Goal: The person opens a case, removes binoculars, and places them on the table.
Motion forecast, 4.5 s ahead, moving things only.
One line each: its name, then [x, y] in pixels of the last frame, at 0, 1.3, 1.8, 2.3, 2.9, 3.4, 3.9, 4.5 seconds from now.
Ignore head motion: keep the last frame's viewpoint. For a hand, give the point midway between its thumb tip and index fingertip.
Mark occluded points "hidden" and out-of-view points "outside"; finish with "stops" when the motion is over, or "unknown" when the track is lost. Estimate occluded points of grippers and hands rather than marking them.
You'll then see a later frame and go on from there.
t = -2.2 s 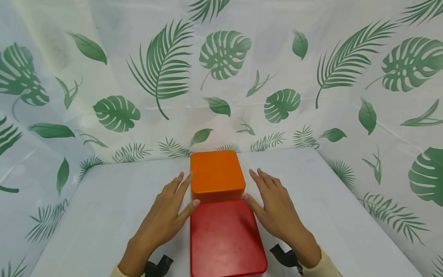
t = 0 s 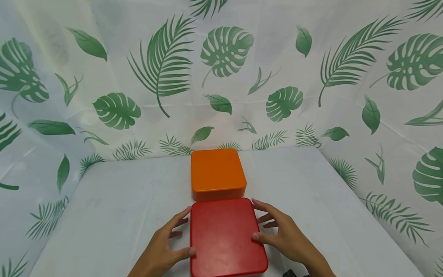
red square lid: [226, 235] [227, 236] [227, 235] [226, 234] [221, 235] [214, 236] [205, 236] [196, 237]
left hand: [203, 224] [202, 230] [202, 231] [200, 228] [193, 226] [184, 227] [175, 227] [166, 232]
right hand: [258, 216] [259, 223] [259, 223] [260, 220] [256, 220] [252, 221] [247, 221] [238, 223]

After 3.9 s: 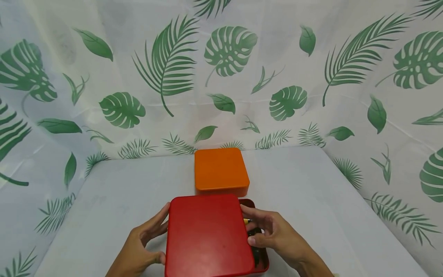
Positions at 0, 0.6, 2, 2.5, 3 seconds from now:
red square lid: [208, 234] [199, 234] [172, 236] [162, 236] [154, 236]
left hand: [179, 225] [169, 229] [140, 235] [130, 237] [120, 239]
right hand: [250, 220] [241, 221] [215, 224] [205, 225] [197, 226]

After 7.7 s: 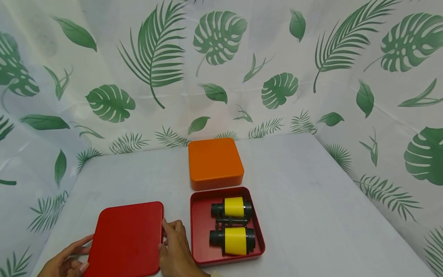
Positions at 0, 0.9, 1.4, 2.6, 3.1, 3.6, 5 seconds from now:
right hand: [168, 228] [167, 228] [157, 231] [218, 201] [236, 202] [242, 204] [243, 213]

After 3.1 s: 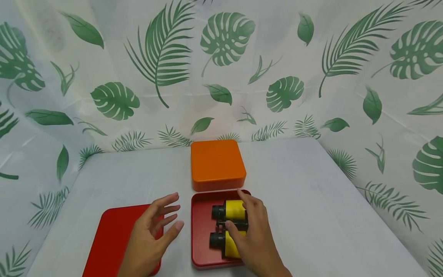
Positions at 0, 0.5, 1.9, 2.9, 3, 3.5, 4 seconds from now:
yellow and black binoculars: [234, 225] [234, 225] [230, 225] [225, 225] stops
left hand: [189, 204] [208, 209] [222, 213] [221, 217] stops
right hand: [238, 204] [245, 207] [245, 216] [241, 221] stops

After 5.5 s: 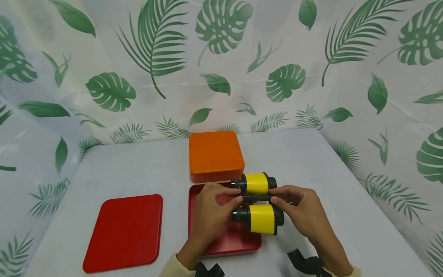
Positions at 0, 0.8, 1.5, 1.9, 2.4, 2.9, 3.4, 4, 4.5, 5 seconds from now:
yellow and black binoculars: [258, 200] [287, 205] [292, 207] [290, 210] stops
left hand: [249, 193] [280, 197] [286, 200] [285, 202] [283, 204] [281, 204] [269, 191] [235, 161] [207, 148] [198, 145]
right hand: [278, 194] [305, 199] [309, 203] [306, 206] [304, 206] [307, 201] [303, 186] [271, 160] [257, 145] [245, 142]

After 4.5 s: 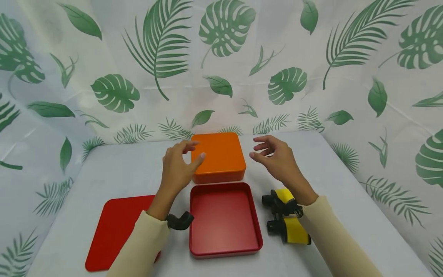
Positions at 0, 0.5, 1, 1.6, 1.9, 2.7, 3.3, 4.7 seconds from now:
orange square lid: [218, 152] [218, 152] [218, 152] [217, 152] [217, 152] [217, 152] [217, 150] [204, 146]
left hand: [209, 149] [200, 146] [203, 146] [203, 148] [203, 150] [202, 152] [201, 150] [184, 147]
right hand: [259, 147] [247, 143] [242, 143] [243, 147] [244, 148] [244, 150] [246, 148] [237, 143]

